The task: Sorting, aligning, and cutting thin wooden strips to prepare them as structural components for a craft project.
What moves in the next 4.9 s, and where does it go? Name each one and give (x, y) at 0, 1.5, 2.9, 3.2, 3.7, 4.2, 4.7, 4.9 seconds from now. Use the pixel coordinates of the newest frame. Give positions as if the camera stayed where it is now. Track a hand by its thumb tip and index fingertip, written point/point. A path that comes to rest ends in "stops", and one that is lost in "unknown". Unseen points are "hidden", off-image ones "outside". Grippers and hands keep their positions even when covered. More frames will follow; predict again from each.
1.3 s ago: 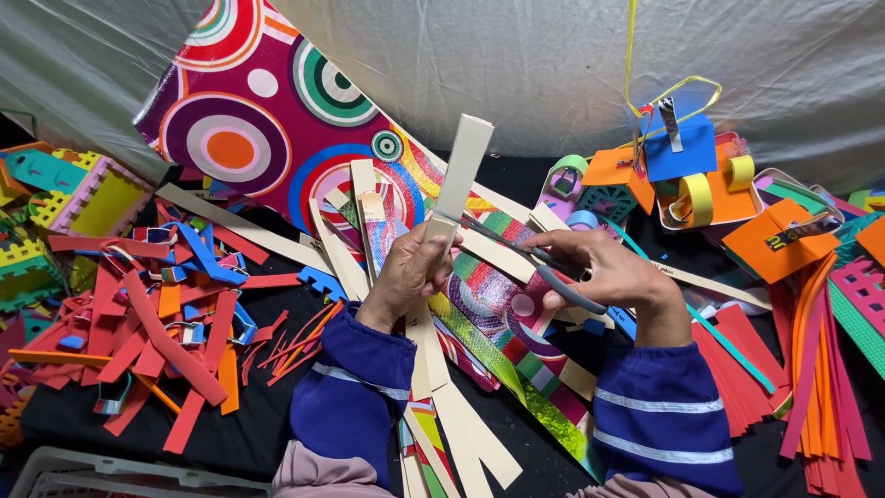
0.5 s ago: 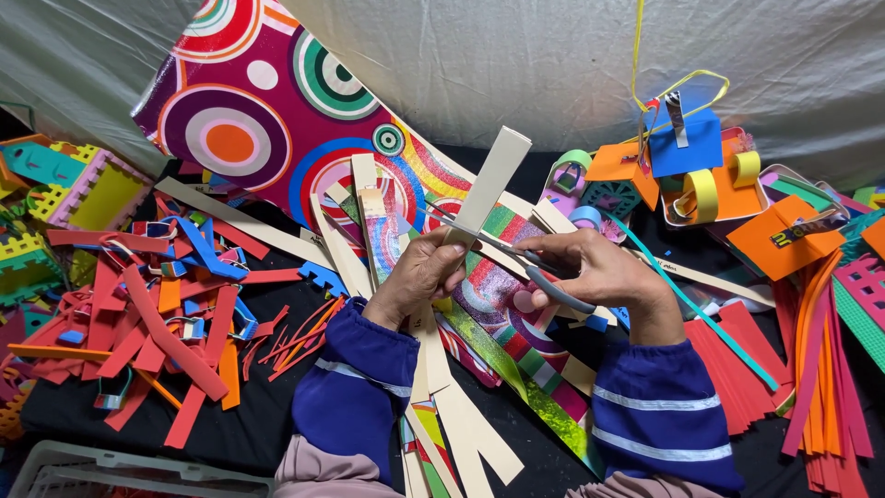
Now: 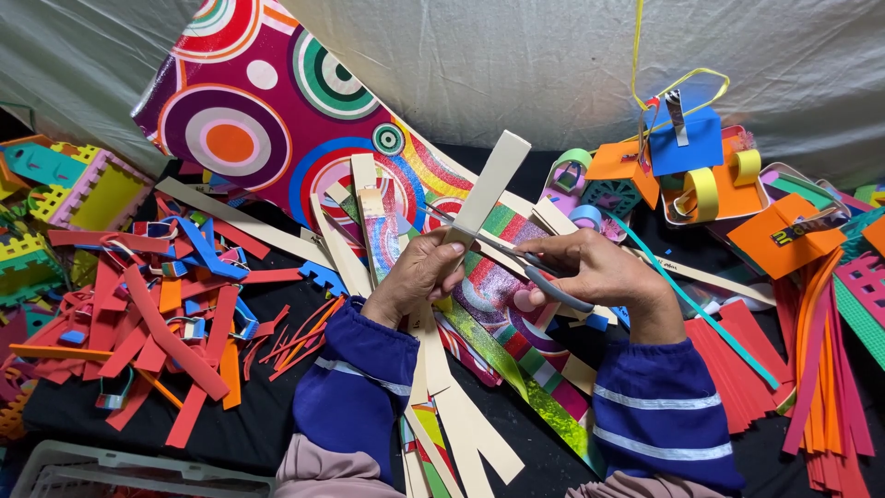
scissors with grey and pink handles: (520, 261) (496, 301) (488, 307) stops
stack of short cream strips: (458, 241) (409, 274) (574, 220) (607, 243) (584, 246) (585, 229) (399, 314) (382, 316)
left hand: (461, 246)/(477, 243) (354, 206)/(367, 196) (335, 201)/(339, 189) (348, 207)/(334, 201) (364, 219)/(347, 214) (385, 227)/(367, 215) (340, 196)/(363, 200) (341, 196)/(373, 199)
right hand: (527, 298)/(511, 253) (517, 318)/(515, 300) (593, 256)/(596, 227) (630, 274)/(631, 261) (619, 278)/(610, 266) (614, 265)/(609, 237) (410, 355)/(405, 325) (395, 364)/(393, 333)

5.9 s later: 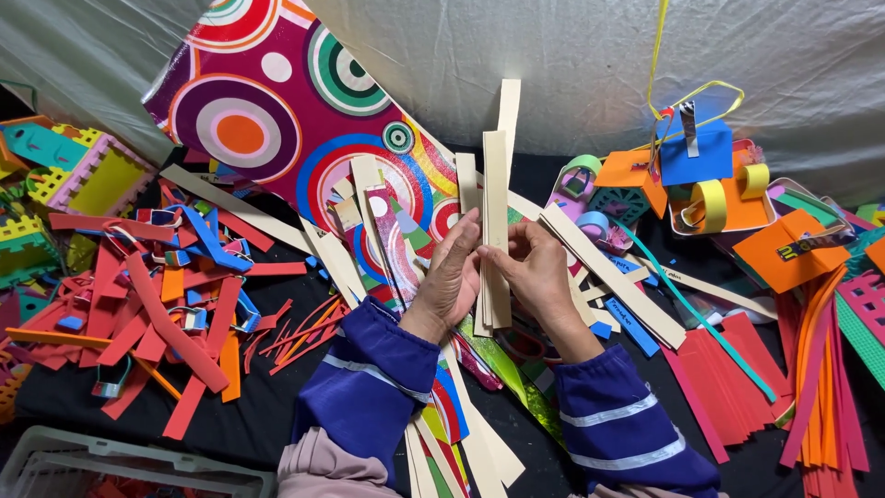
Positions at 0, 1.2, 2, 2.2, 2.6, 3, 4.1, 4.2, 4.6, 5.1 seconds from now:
scissors with grey and pink handles: hidden hidden hidden hidden hidden hidden (489, 302) (487, 298) (566, 275) (569, 234)
stack of short cream strips: (495, 232) (444, 227) (450, 233) (439, 224) (437, 224) (427, 222) (414, 220) (419, 218) (417, 214) (424, 219)
long cream strip with patterned back: (501, 194) (427, 143) (443, 153) (424, 138) (424, 137) (419, 135) (409, 148) (420, 142) (434, 145) (450, 157)
left hand: (474, 229)/(477, 208) (470, 232)/(436, 192) (489, 245)/(477, 217) (479, 235)/(466, 211) (475, 230)/(466, 205) (468, 235)/(460, 215) (400, 200)/(431, 185) (407, 203)/(436, 192) (411, 210)/(433, 197) (420, 217)/(440, 204)
right hand: (480, 249)/(503, 238) (456, 288)/(456, 222) (466, 296)/(464, 274) (454, 299)/(451, 265) (452, 299)/(459, 274) (443, 320)/(436, 260) (538, 325)/(518, 303) (530, 324)/(512, 298) (574, 280)/(545, 247) (587, 278)/(572, 227)

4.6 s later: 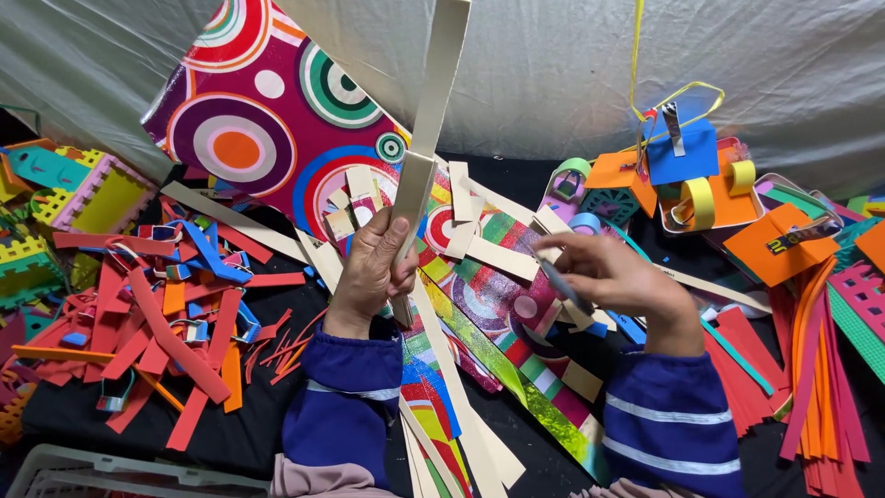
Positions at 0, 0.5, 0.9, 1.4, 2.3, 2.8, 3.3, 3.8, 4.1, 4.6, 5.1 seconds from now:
scissors with grey and pink handles: (556, 277) (557, 236) (548, 237) (549, 246) (543, 242) (533, 260) (484, 313) (471, 313) stops
stack of short cream strips: (408, 221) (416, 227) (435, 237) (447, 243) (442, 242) (428, 249) (373, 226) (445, 221) (590, 248) (599, 279) (599, 279)
long cream strip with patterned back: (420, 155) (437, 165) (466, 185) (481, 195) (477, 192) hidden hidden hidden hidden hidden hidden
cream strip offcut: hidden hidden hidden hidden hidden (464, 166) (464, 166) (464, 166) (464, 166) (460, 163) (472, 142)
left hand: (401, 218)/(422, 205) (411, 224)/(430, 212) (429, 237)/(450, 223) (439, 247)/(459, 233) (437, 245)/(456, 232) (421, 249)/(442, 238) (349, 209)/(365, 183) (443, 227)/(444, 195) (389, 221)/(359, 198) (359, 224)/(336, 212) (358, 224)/(334, 214)
right hand: (564, 281)/(534, 250) (575, 279)/(559, 229) (567, 293)/(550, 235) (569, 293)/(555, 246) (551, 289)/(542, 239) (540, 294)/(525, 270) (506, 326)/(511, 318) (492, 264)/(475, 242) (636, 266)/(615, 256) (469, 195)/(480, 160) (493, 166)/(484, 151)

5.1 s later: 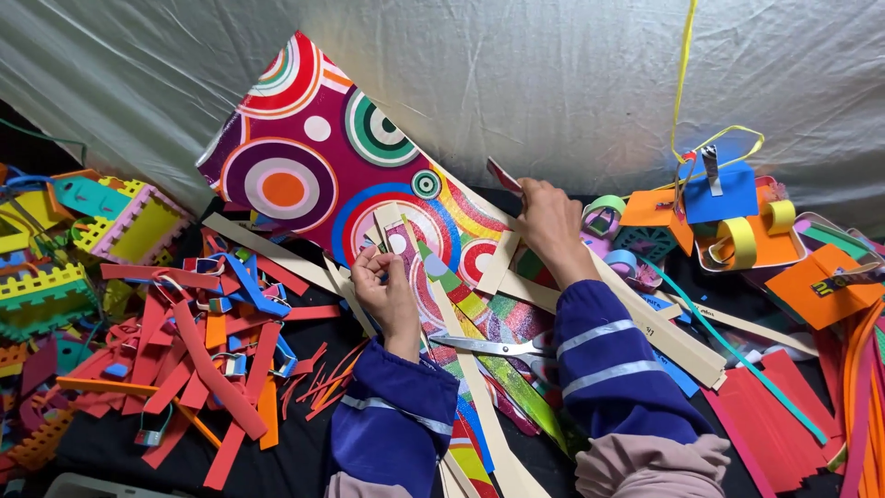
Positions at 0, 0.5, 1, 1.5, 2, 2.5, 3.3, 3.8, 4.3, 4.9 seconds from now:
cream strip offcut: (506, 178) (517, 278) stops
bunch of long cream strips with patterned backs: (470, 376) (484, 410) (454, 386) (521, 278) (442, 250) (479, 265) (461, 229) (451, 230) (433, 236) (423, 234)
left hand: (396, 258)/(373, 248) (331, 257)/(346, 249) (316, 259)/(327, 244) (409, 258)/(414, 239) (449, 260)/(447, 244) (466, 251)/(471, 238) (473, 252)/(470, 235) (444, 243)/(484, 253) (446, 248)/(448, 237) (452, 264)/(457, 238)
right hand: (526, 201)/(517, 186) (466, 382)/(483, 363) (458, 406)/(454, 359) (513, 321)/(500, 318) (531, 303)/(511, 266) (501, 313)/(513, 259) (510, 322)/(514, 310) (500, 319)/(504, 308) (521, 363)/(519, 350) (487, 369)/(479, 345)

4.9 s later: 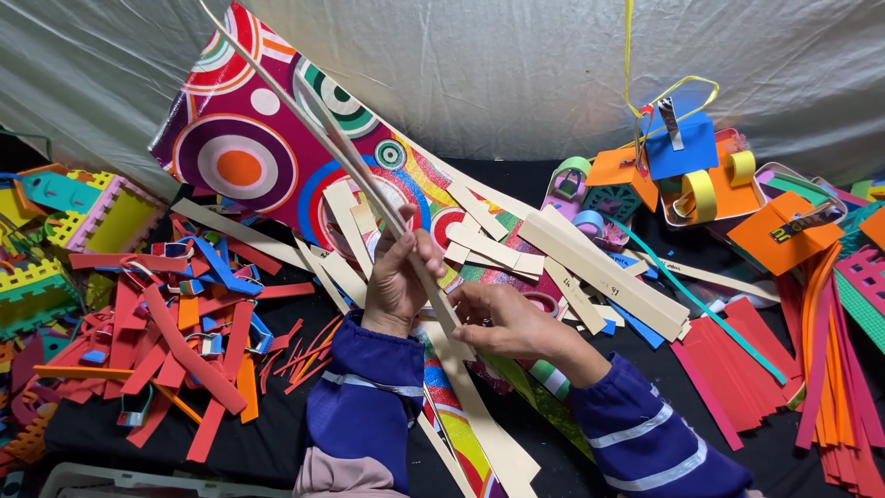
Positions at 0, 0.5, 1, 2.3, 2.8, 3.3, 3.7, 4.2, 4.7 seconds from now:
bunch of long cream strips with patterned backs: (380, 205) (390, 195) (396, 193) (385, 209) (345, 196) (335, 210) (340, 209) (365, 212) (377, 211)
left hand: (412, 233)/(416, 208) (414, 226)/(417, 198) (390, 223)/(390, 211) (418, 223)/(425, 200) (379, 215)/(411, 207) (344, 212)/(379, 203) (345, 212)/(380, 204) (361, 213)/(398, 195) (376, 212)/(398, 193)
right hand: (452, 335)/(445, 313) (465, 310)/(459, 284) (483, 276)/(483, 255) (456, 304)/(456, 291) (459, 310)/(448, 295) (463, 326)/(453, 313) (458, 329)/(451, 316) (440, 314)/(446, 313) (490, 308)/(492, 302)

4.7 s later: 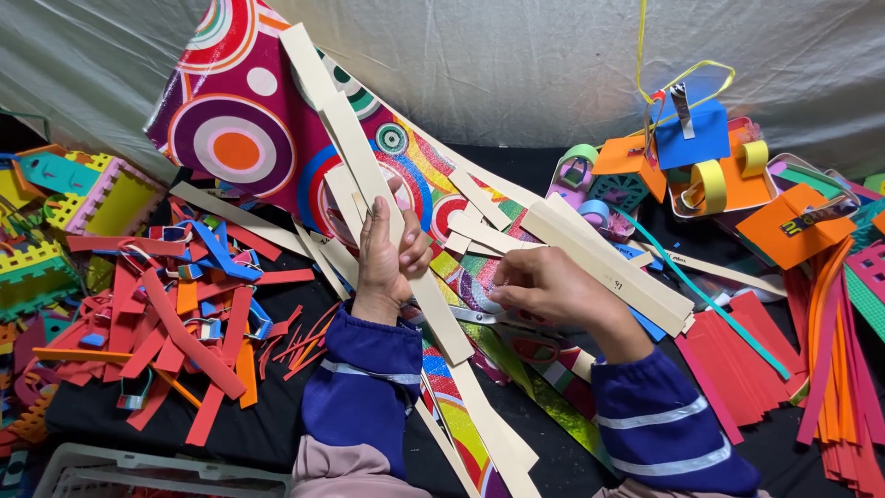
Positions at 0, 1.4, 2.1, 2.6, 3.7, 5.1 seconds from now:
short numbered cream strip: (610, 275) (583, 249) (575, 248) (459, 278) (435, 264) (427, 277)
left hand: (376, 198)/(399, 179) (382, 201)/(404, 181) (379, 201)/(401, 180) (368, 201)/(407, 185) (373, 200)/(424, 213) (389, 202)/(406, 187)
right hand: (492, 298)/(493, 292) (605, 261)/(598, 262) (594, 269)/(597, 254) (458, 295)/(468, 271) (431, 277)/(443, 251) (459, 282)/(455, 259)

